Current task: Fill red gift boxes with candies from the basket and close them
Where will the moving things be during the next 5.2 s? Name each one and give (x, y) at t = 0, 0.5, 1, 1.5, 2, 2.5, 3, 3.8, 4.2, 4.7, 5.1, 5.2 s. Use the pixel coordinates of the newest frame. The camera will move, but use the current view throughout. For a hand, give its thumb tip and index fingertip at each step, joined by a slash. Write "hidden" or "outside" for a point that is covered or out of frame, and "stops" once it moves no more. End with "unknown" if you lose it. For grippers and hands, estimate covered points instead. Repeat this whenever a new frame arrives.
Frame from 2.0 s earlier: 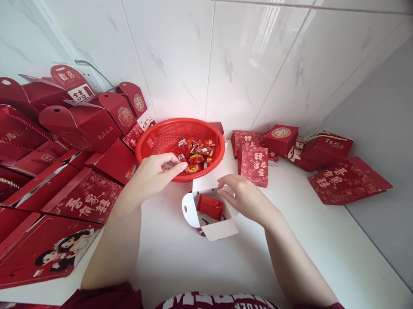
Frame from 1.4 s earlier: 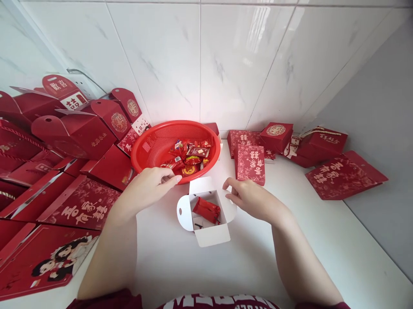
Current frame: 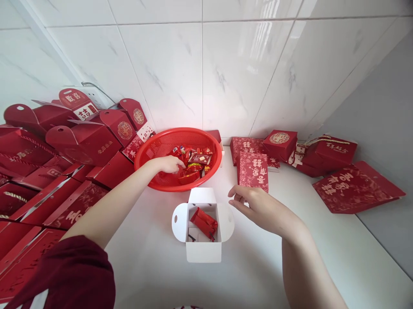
small red wrapped candies: hidden hidden hidden hidden hidden hidden hidden hidden hidden (188, 151) (186, 149) (184, 142)
left hand: (175, 172)/(184, 170) (180, 173)/(182, 158) (192, 169)/(181, 177) (186, 176)/(184, 175) (184, 176)/(184, 176) (173, 176)/(171, 175) (191, 159)/(191, 152) (190, 153)/(189, 150) (187, 154)/(185, 152) (190, 154)/(189, 150) (189, 152)/(187, 148) (187, 149)/(188, 144)
right hand: (234, 199)/(231, 200) (237, 196)/(234, 197) (236, 196)/(234, 198) (236, 196)/(233, 198) (235, 196)/(233, 198) (237, 195)/(234, 197) (238, 195)/(236, 197) (241, 190)/(238, 193) (241, 189)/(238, 191) (242, 190)/(238, 193) (242, 193)/(238, 194) (240, 196)/(236, 196)

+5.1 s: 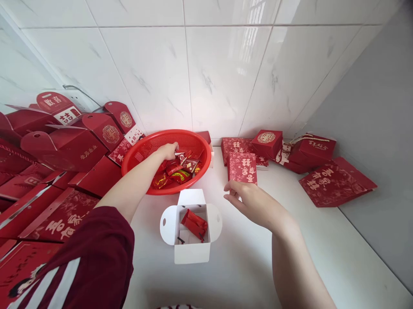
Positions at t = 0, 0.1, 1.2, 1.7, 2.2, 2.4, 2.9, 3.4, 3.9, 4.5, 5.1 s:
red gift box with rope handles: (192, 226) (192, 226) (194, 238) (197, 234) (197, 234) (197, 233) (193, 225) (176, 240) (155, 256) (127, 258) outside
small red wrapped candies: (177, 152) (174, 145) (189, 240) hidden hidden hidden hidden hidden hidden hidden hidden
left hand: (179, 154)/(178, 150) (177, 151)/(178, 146) (188, 258)/(183, 214) (190, 270)/(180, 209) (193, 269)/(186, 218) (195, 264)/(189, 213) (181, 235)/(189, 217) (179, 251)/(178, 223) (161, 265)/(167, 236) (132, 258)/(140, 231) (25, 177)/(22, 162)
right hand: (229, 194)/(226, 195) (227, 196)/(224, 196) (218, 277)/(214, 208) (210, 249)/(215, 210) (210, 234)/(210, 207) (208, 238)/(205, 211) (204, 244)/(201, 215) (191, 262)/(181, 246) (194, 276)/(178, 264) (199, 263)/(187, 247) (201, 260)/(190, 243)

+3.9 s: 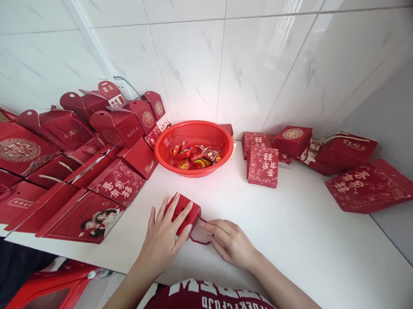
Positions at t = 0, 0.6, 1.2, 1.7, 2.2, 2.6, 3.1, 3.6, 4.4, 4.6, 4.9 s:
red gift box with rope handles: (183, 215) (165, 209) (98, 148) (99, 146) (109, 140) stops
red floral gift bag: (367, 187) (367, 187) (367, 187) (367, 187) (367, 187) (367, 187) (367, 187) (368, 182) (244, 192) (220, 190) (217, 190)
left hand: (185, 226)/(191, 204) (163, 216)/(169, 197) (97, 140)/(92, 129) (99, 141)/(91, 131) (101, 140)/(85, 123) (148, 146)/(144, 125) (220, 207)/(229, 192) (221, 205)/(229, 192) (207, 180)/(216, 182) (213, 188)/(224, 189) (213, 190)/(215, 196)
right hand: (213, 238)/(201, 225) (217, 230)/(209, 214) (219, 228)/(211, 212) (218, 229)/(210, 212) (217, 228)/(209, 212) (220, 223)/(213, 207) (325, 176)/(326, 171) (389, 178)/outside (274, 180)/(265, 182) (240, 180)/(232, 185) (232, 181)/(222, 188)

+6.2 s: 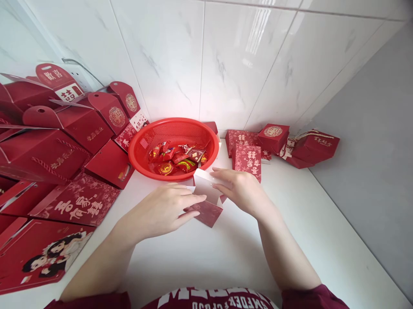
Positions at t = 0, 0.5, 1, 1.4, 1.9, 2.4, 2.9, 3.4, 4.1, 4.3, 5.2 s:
red floral gift bag: (208, 199) (203, 205) (201, 206) (202, 206) (197, 203) (194, 204) (194, 200) stops
left hand: (198, 211)/(206, 202) (201, 194)/(197, 198) (194, 189)/(185, 198) (191, 195)/(197, 192) (197, 190)/(190, 204) (186, 193)/(170, 206) (163, 164)/(165, 164) unknown
right hand: (217, 184)/(211, 178) (210, 190)/(203, 195) (213, 189)/(208, 194) (215, 191)/(210, 187) (206, 201)/(204, 200) (210, 222)/(213, 205) (220, 187)/(213, 181) (228, 187)/(224, 183) stops

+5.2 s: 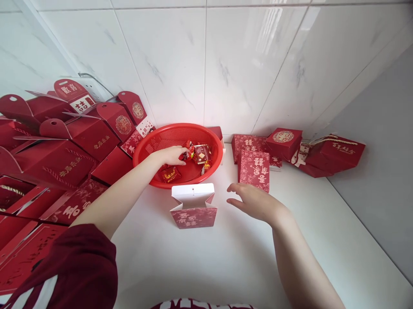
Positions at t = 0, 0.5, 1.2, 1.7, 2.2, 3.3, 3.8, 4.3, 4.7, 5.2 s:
red snack packet: hidden hidden (185, 167) (191, 174) (196, 174) (198, 165) (193, 168) (199, 180) (190, 190) (192, 200)
left hand: (185, 165)/(190, 151) (184, 157)/(181, 154) (174, 164)/(177, 152) (187, 189)/(184, 180) (191, 193)/(194, 185) stops
right hand: (231, 199)/(229, 193) (232, 198)/(229, 192) (203, 183)/(199, 166) (192, 179)/(192, 178) (197, 176)/(193, 170) (192, 181)/(195, 168) (191, 182)/(191, 170) (199, 190)/(195, 168) (201, 198)/(186, 172) (200, 208)/(186, 191)

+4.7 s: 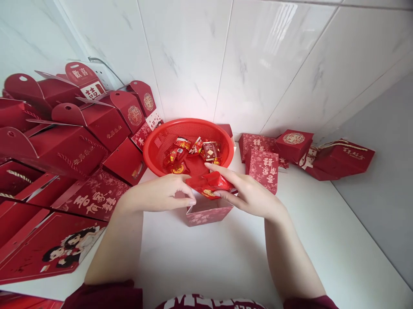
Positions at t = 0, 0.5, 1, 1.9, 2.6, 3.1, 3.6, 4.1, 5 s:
red floral gift bag: (208, 209) (207, 207) (207, 206) (205, 202) (204, 214) (206, 218) (204, 220) (183, 226) (121, 200)
red snack packet: (210, 184) (211, 193) (211, 198) hidden hidden hidden hidden hidden hidden
left hand: (196, 203)/(196, 210) (195, 206)/(196, 205) (195, 205)/(189, 202) (197, 203)/(204, 190) (191, 208)/(192, 210) (198, 204)/(181, 213) (192, 208)/(188, 221) (164, 224)/(170, 223) (105, 205)/(108, 205)
right hand: (220, 192)/(207, 165) (219, 202)/(204, 184) (221, 201)/(224, 202) (221, 201)/(211, 175) (216, 201)/(221, 212) (216, 201)/(229, 213) (212, 204)/(213, 212) (219, 211)/(211, 205) (298, 180)/(298, 182)

